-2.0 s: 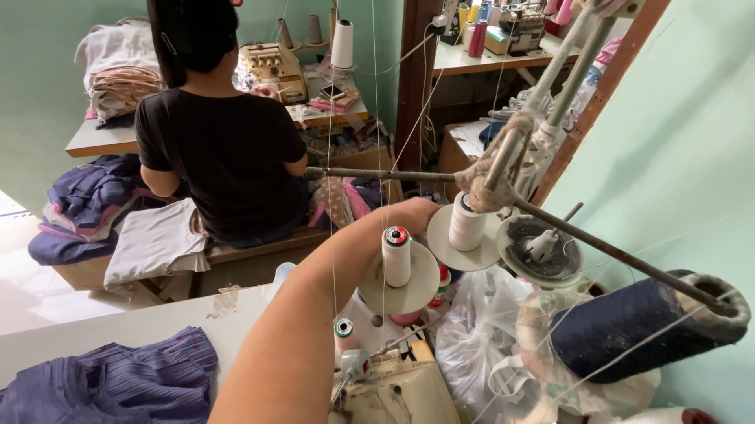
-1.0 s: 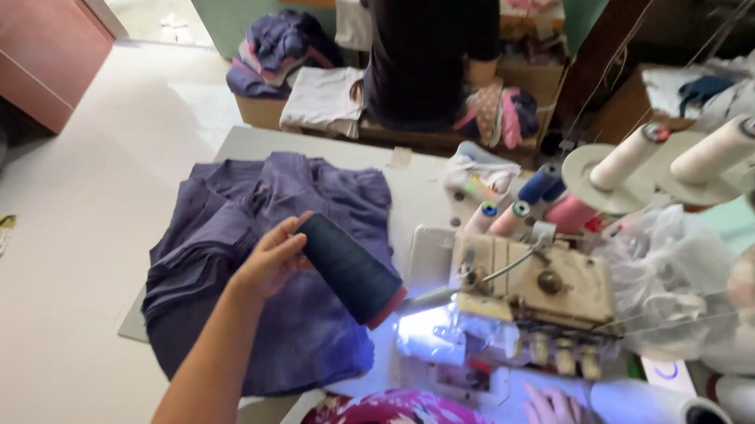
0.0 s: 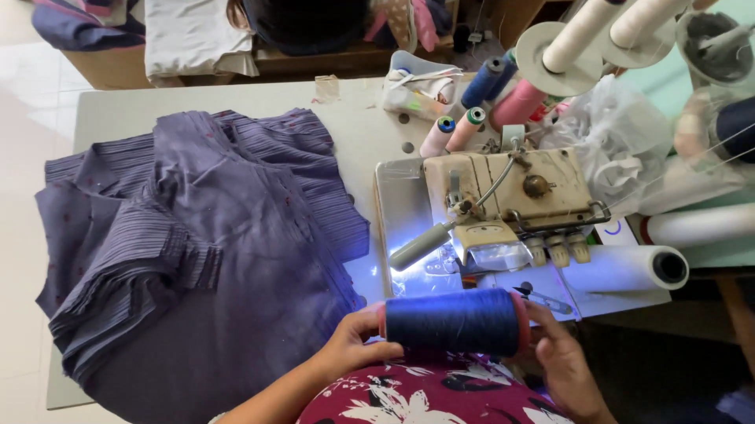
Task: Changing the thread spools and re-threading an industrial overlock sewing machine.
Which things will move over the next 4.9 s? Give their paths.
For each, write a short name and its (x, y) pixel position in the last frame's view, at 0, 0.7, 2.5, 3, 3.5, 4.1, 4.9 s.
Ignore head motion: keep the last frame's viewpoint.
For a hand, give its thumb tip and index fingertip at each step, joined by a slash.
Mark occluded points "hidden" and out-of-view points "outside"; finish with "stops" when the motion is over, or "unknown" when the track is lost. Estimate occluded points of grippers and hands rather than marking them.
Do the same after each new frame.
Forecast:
large navy thread cone with red core: (452, 324) (507, 321) outside outside outside (355, 54) outside
left hand: (402, 348)/(406, 339) (483, 308)/(477, 296) (526, 340)/(552, 327) (626, 398)/(579, 368) (602, 236)/(651, 206) (373, 106)/(312, 102) (734, 64)/(691, 19)
right hand: (535, 341)/(518, 308) (549, 357)/(546, 307) outside outside outside outside outside

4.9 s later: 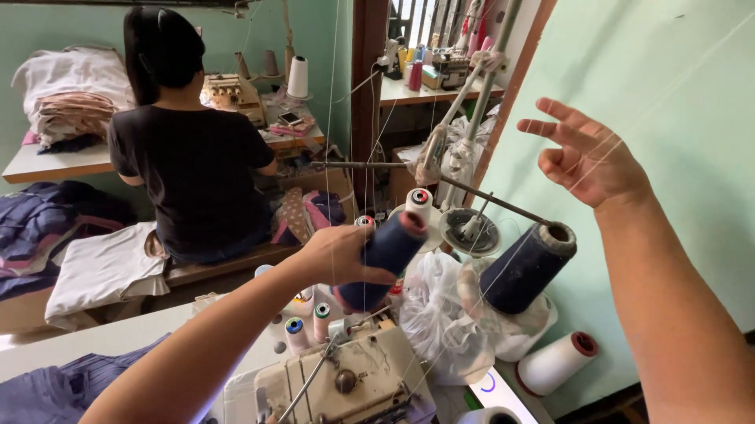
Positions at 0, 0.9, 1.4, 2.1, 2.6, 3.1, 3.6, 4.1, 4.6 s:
large navy thread cone with red core: (383, 259) (497, 166) (497, 195) (511, 200) stops
left hand: (394, 280)/(374, 250) (510, 186)/(487, 165) (508, 215)/(476, 192) (494, 112)/(507, 114) (540, 209)/(543, 204) (517, 172)/(544, 147) (558, 161)/(570, 144) (552, 145)/(552, 144) (554, 123)/(552, 126)
right hand: (562, 127)/(541, 110) (622, 192)/(605, 192) (551, 169)/(540, 172) (509, 166)/(498, 177) (521, 150)/(510, 158) (560, 150)/(555, 167) (577, 141)/(575, 161) (591, 140)/(579, 152) (543, 156)/(541, 157)

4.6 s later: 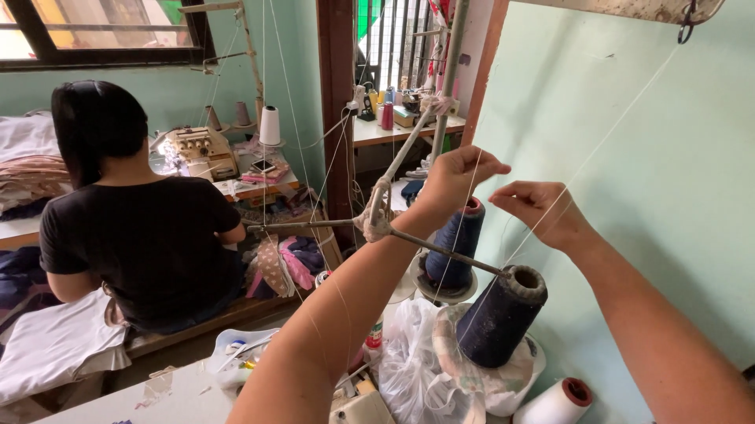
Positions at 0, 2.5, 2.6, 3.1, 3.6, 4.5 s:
small dark thread snips: hidden hidden outside (551, 223) (558, 211) (541, 174)
left hand: (498, 169)/(498, 172) (511, 186)/(504, 189) (513, 184)/(507, 187) (523, 181)/(522, 182) (521, 180)/(521, 183) (509, 174)/(510, 180)

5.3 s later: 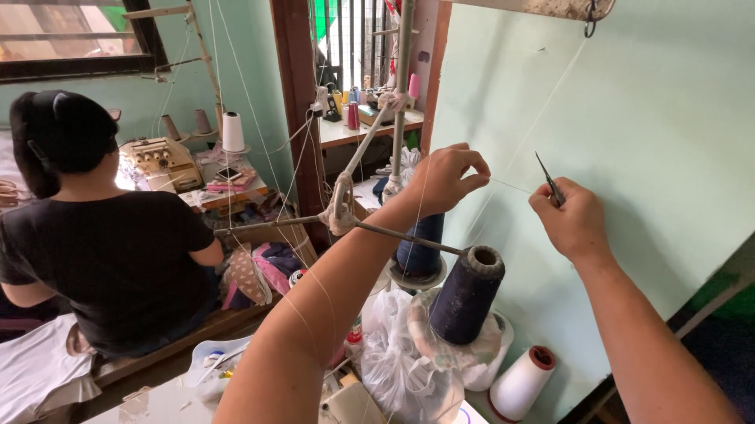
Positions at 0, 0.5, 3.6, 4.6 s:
small dark thread snips: (551, 185) (536, 196) (310, 296) (352, 246)
slim white thread spool: (297, 279) (297, 279) (297, 279) (304, 306)
thicker white thread spool: (357, 245) (357, 245) (357, 245) (362, 264)
right hand: (540, 202)/(543, 210) (529, 205)/(545, 209) (311, 311)/(314, 292) (341, 265)/(364, 265)

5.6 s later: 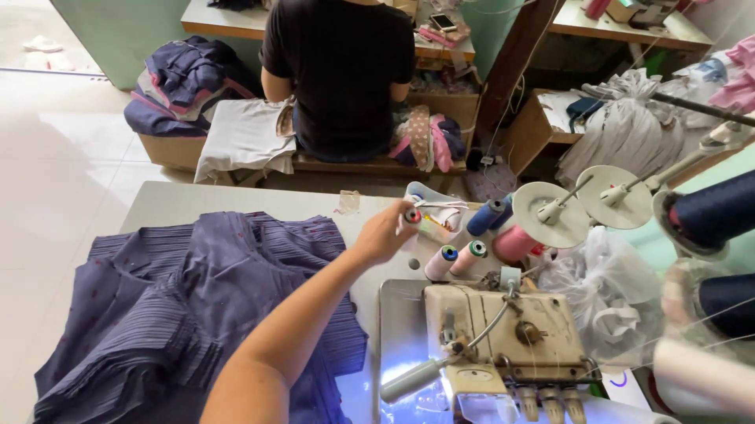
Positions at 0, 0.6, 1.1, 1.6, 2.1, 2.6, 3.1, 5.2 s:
slim white thread spool: (407, 225) (443, 241) stops
thicker white thread spool: hidden hidden (552, 404) (405, 226) (422, 237) stops
large white thread cone with dark core: (632, 423) (632, 423) (632, 423) (632, 423) outside outside outside outside
small blue thread spool: (484, 218) (484, 218) (484, 218) (484, 218) (484, 218) (484, 218) (484, 218) (317, 321)
small blue thread spool with green core: (503, 212) (503, 212) (503, 212) hidden hidden hidden hidden (342, 308)
left hand: (415, 231)/(412, 208) (446, 245)/(451, 227) (481, 319)/(495, 304) (424, 247)/(414, 197) (437, 255)/(433, 224) (433, 252)/(422, 219) (364, 250)/(366, 236) (336, 277)/(334, 261)

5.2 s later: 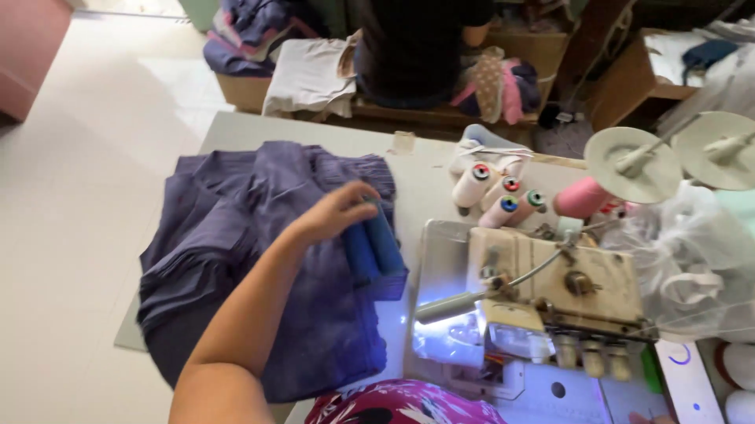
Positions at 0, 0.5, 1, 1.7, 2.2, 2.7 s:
small dark thread snips: hidden (536, 423) (495, 408) outside outside outside
small blue thread spool: (360, 251) (381, 295) (444, 388) (534, 410) (549, 422) (557, 422)
small blue thread spool with green core: (385, 241) (410, 282) stops
left hand: (381, 208)/(381, 193) (395, 258)/(394, 256) (411, 348)/(418, 356) outside/(526, 414) outside (504, 401)/(505, 400)
right hand: (675, 391)/(675, 398) (514, 418)/(503, 413) (467, 407)/(456, 380) (582, 410)/(551, 416) (577, 423)/outside outside

